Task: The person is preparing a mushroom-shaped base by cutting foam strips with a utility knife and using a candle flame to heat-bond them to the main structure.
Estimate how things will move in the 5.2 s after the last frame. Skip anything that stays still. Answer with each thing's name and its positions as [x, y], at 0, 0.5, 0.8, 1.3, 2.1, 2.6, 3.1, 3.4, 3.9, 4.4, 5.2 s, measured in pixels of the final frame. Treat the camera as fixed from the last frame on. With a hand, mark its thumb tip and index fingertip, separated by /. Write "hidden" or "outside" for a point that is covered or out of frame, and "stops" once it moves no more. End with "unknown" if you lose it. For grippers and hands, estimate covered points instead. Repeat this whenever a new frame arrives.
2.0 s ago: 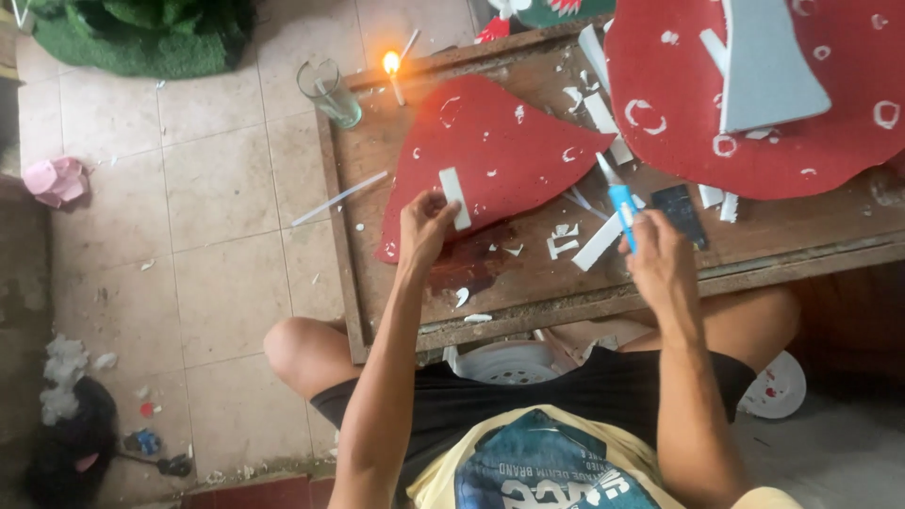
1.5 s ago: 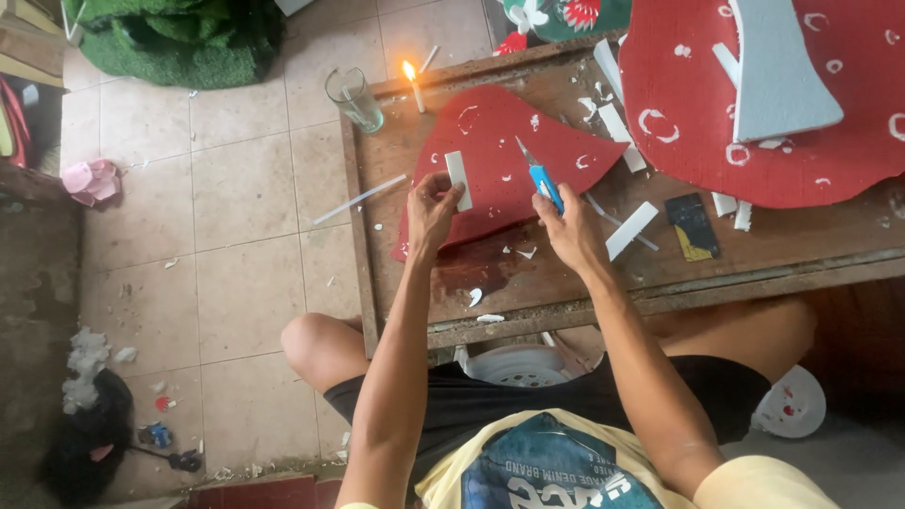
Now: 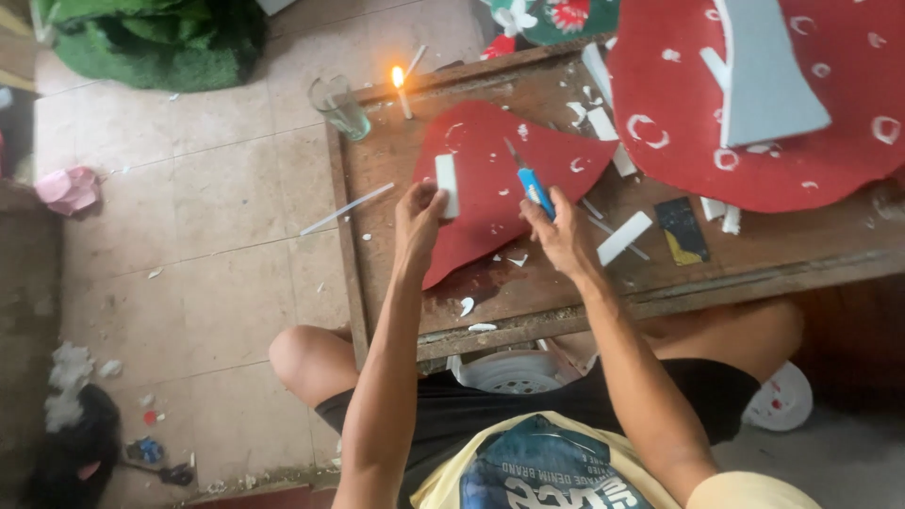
blue utility knife: [532, 184] [572, 195] [718, 215] [715, 204] outside [903, 219] outside outside [546, 190] [496, 185] [499, 183]
short white foam strip: [447, 185] [455, 205] [454, 213] [463, 217] [498, 230] [493, 234] [487, 239] stops
large red foam mushroom with white stem: [761, 85] [761, 85] [761, 85] [755, 109] outside outside outside outside [795, 81] stops
wide white foam strip: hidden hidden hidden hidden hidden hidden hidden [559, 136] [478, 150] [484, 160] [486, 157]
left hand: [444, 189]/[443, 185] [438, 209]/[438, 202] [436, 216]/[438, 211] [440, 220]/[441, 214] [466, 230]/[467, 223] [674, 116]/[660, 116] [699, 120]/[689, 123] [537, 167]/[540, 156] [461, 173]/[459, 159] [465, 182]/[460, 171] [461, 180]/[460, 166]
right hand: [516, 202]/[526, 215] [554, 203]/[568, 198] [702, 199]/[709, 197] [703, 185]/[715, 182] outside [880, 191]/[904, 177] outside outside [544, 209]/[554, 192] [503, 201]/[502, 177] [504, 204]/[507, 182]

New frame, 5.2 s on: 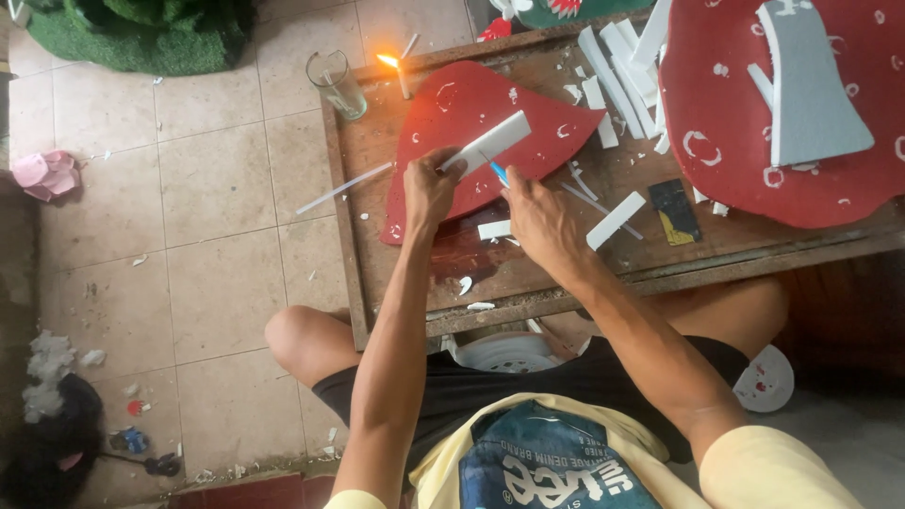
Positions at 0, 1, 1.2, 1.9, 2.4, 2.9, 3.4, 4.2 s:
blue utility knife: [499, 173] [530, 169] [495, 159] [477, 154] [476, 152] [478, 158] [478, 165] [477, 176]
wide white foam strip: [486, 146] [458, 162] [462, 169] [462, 165] [460, 161] stops
right hand: [503, 193]/[507, 172] [534, 191]/[535, 165] [508, 175]/[499, 147] [491, 162]/[483, 153] [488, 163]/[479, 148] [484, 172]/[483, 161] [484, 181]/[485, 165] [479, 192]/[483, 176]

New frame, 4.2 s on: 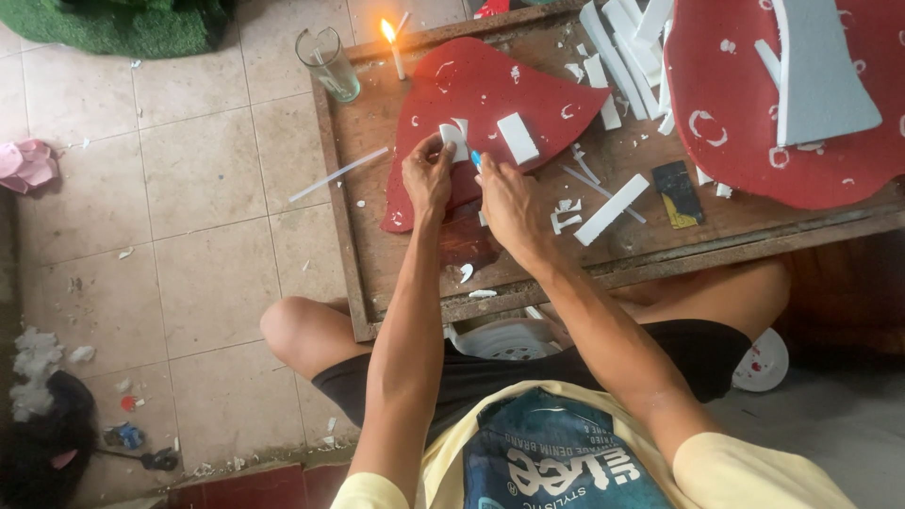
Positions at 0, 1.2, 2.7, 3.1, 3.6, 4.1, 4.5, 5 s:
wide white foam strip: [454, 141] [447, 152] [462, 162] [462, 158] [460, 159] [457, 158] [456, 152] [451, 153]
right hand: [479, 176]/[483, 160] [491, 162]/[480, 148] [492, 162]/[485, 157] [491, 162]/[487, 152] [484, 174]/[485, 164] [478, 179]/[482, 162] [475, 184]/[480, 167] [476, 195]/[481, 175]

